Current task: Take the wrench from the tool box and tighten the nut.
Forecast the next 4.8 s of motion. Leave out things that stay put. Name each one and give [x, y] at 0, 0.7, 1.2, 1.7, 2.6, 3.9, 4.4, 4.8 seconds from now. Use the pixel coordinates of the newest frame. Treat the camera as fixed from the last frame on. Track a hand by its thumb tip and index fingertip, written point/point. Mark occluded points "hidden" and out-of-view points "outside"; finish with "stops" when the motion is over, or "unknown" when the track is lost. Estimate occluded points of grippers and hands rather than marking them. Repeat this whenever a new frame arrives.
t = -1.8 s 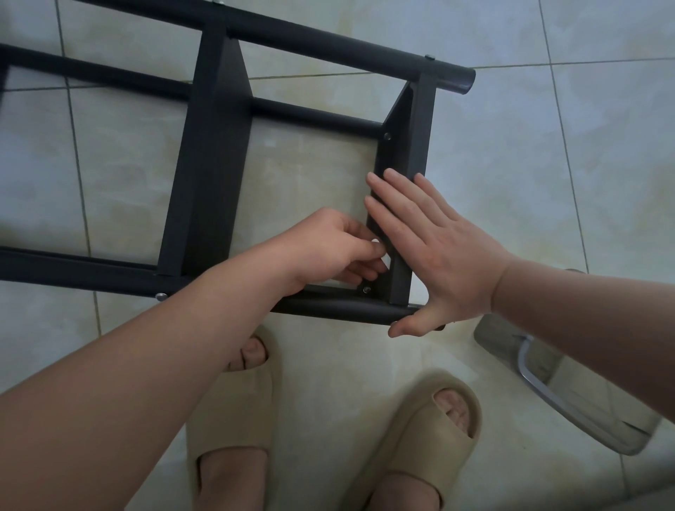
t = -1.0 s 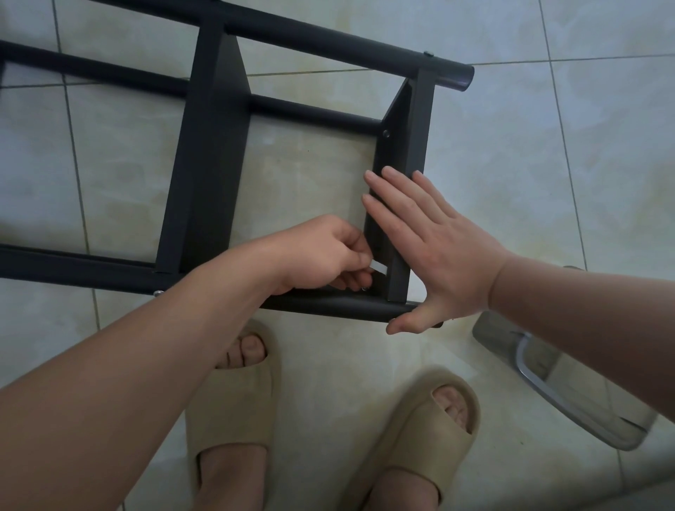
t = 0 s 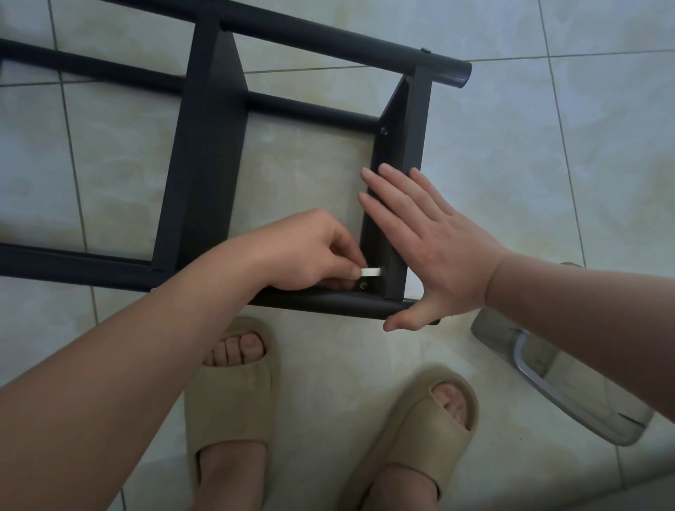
small silver wrench: [368, 272] [374, 260] [375, 254] [377, 251] [373, 267] [326, 192] [367, 21] outside
black three-tier shelf rack: [205, 152] [205, 152] [205, 152] [205, 152] [205, 152] [205, 152] [215, 184] [196, 206]
left hand: [363, 273]/[370, 277] [375, 246]/[372, 248] [375, 246]/[373, 253] [377, 244]/[375, 249] [363, 260]/[367, 271] [308, 188]/[310, 199] [341, 31]/[339, 19] outside/[370, 3]
right hand: [371, 314]/[369, 187] [370, 314]/[368, 188] [371, 313]/[368, 189] [370, 314]/[368, 190] [370, 315]/[368, 191] [386, 283]/[395, 179] [403, 108]/[429, 55] [436, 161]/[492, 92]

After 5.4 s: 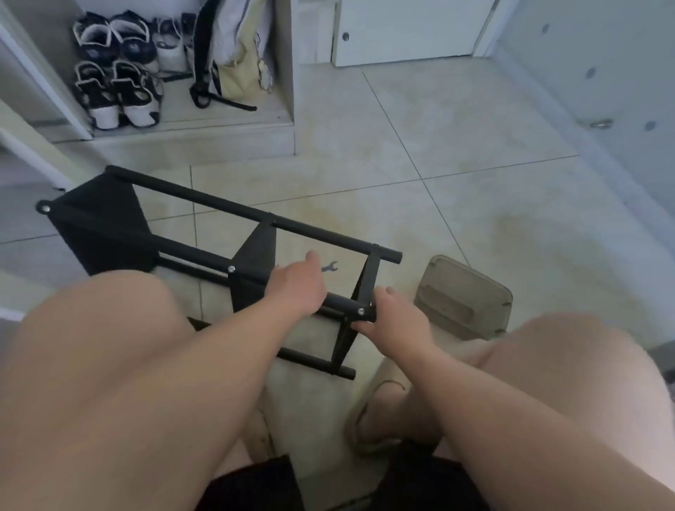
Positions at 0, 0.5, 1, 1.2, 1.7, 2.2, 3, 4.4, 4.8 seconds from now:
small silver wrench: [327, 268] [325, 325] [328, 334] [332, 344] [342, 345] [354, 344] [359, 335] [356, 346] [353, 351]
black three-tier shelf rack: [253, 266] [249, 307] [250, 308] [253, 303] stops
left hand: [309, 276]/[313, 270] [305, 331]/[310, 325] [310, 336]/[313, 332] [318, 341]/[317, 344] [332, 340]/[339, 344] [354, 337]/[357, 339] [360, 332]/[362, 330] [350, 339]/[354, 354] [341, 346]/[345, 358]
right hand: [353, 320]/[373, 309] [350, 382]/[377, 349] [344, 392]/[370, 294] [345, 394]/[367, 296] [345, 390]/[375, 290] stops

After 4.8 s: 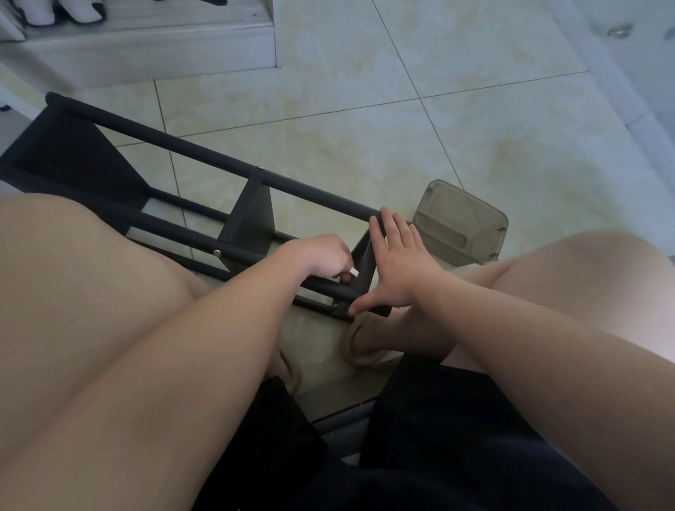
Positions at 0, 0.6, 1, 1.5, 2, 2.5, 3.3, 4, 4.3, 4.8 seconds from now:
left hand: [342, 267]/[345, 279] [338, 277]/[339, 285] [341, 264]/[348, 267] [354, 258]/[355, 255] [356, 258]/[359, 258] [355, 257]/[360, 256] [346, 262]/[352, 277] [338, 273]/[338, 282] [338, 277]/[339, 282] [346, 268]/[355, 273]

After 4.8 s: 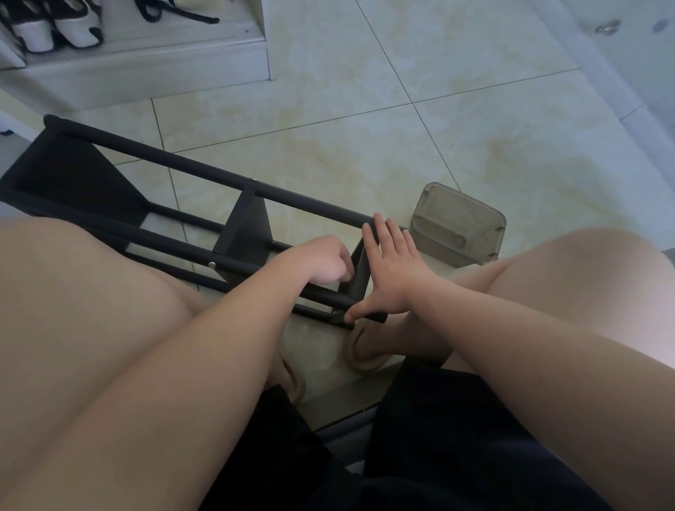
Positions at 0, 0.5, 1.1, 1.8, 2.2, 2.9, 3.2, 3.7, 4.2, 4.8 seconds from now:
small silver wrench: [347, 278] [351, 268] [352, 266] [351, 272] [348, 276] [345, 282] [344, 285] [323, 268] [259, 208] [296, 195]
black three-tier shelf rack: [244, 236] [244, 236] [244, 236] [244, 236] [244, 236] [244, 236] [244, 236] [244, 236] [242, 241] [282, 208]
left hand: [344, 274]/[353, 279] [348, 257]/[355, 268] [351, 258]/[354, 263] [350, 262]/[353, 274] [343, 266]/[348, 278] [335, 276]/[337, 287] [334, 280]/[336, 292] [297, 262]/[294, 273] [239, 214]/[240, 211] [279, 194]/[286, 204]
right hand: [340, 316]/[368, 220] [339, 316]/[368, 220] [339, 316]/[367, 220] [339, 316]/[368, 221] [337, 318]/[367, 222] [338, 318]/[367, 222] [338, 318]/[367, 222] [334, 293]/[362, 221] [306, 298]/[313, 287] [374, 229]/[369, 227]

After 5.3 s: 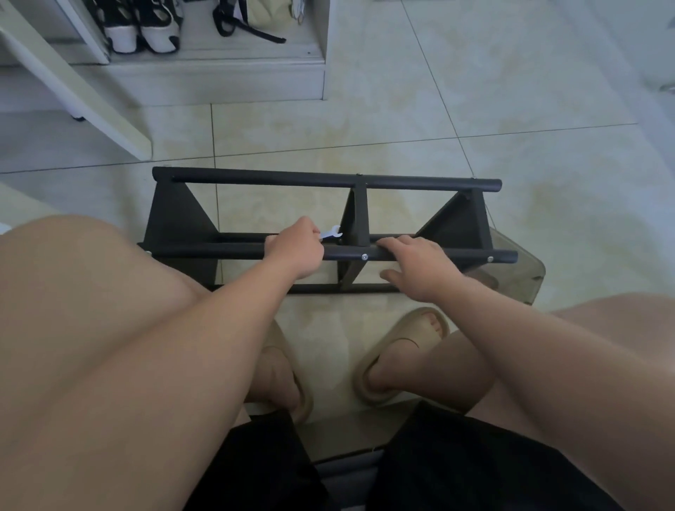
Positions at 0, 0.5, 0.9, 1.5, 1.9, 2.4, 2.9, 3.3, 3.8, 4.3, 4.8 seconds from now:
small silver wrench: [329, 233] [331, 248] [335, 257] [351, 255] [354, 242] [354, 236] [356, 241] [356, 241] [356, 242] [355, 246] [354, 251]
black three-tier shelf rack: [353, 232] [357, 246] stops
left hand: [309, 235]/[315, 236] [311, 251]/[315, 253] [308, 266]/[313, 271] [347, 256]/[350, 258] [358, 237]/[351, 240] [355, 232]/[355, 236] [353, 232]/[355, 237] [354, 235]/[355, 240] [355, 235]/[356, 239] [351, 238]/[354, 245] [344, 246]/[351, 255]
right hand: [381, 268]/[380, 242] [361, 285]/[375, 226] [355, 280]/[364, 203] stops

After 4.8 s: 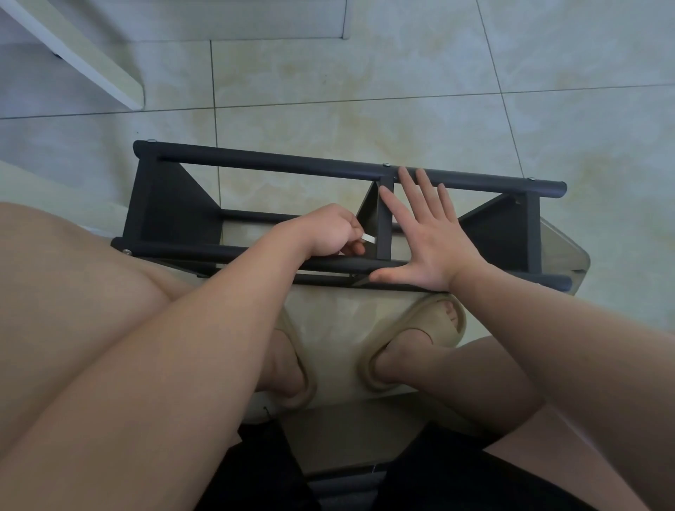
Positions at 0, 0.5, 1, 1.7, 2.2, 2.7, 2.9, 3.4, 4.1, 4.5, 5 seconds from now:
small silver wrench: [367, 238] [366, 244] [364, 241] [368, 225] [371, 222] [372, 226] [372, 227] [369, 230] [367, 235] [366, 240] [366, 245]
left hand: [357, 231]/[363, 243] [355, 243]/[359, 252] [353, 240]/[359, 248] [368, 213]/[370, 217] [372, 212]/[371, 217] [372, 213]/[373, 220] [371, 213]/[373, 220] [366, 217]/[367, 227] [361, 226]/[363, 239] [357, 234]/[361, 245] [359, 242]/[360, 253]

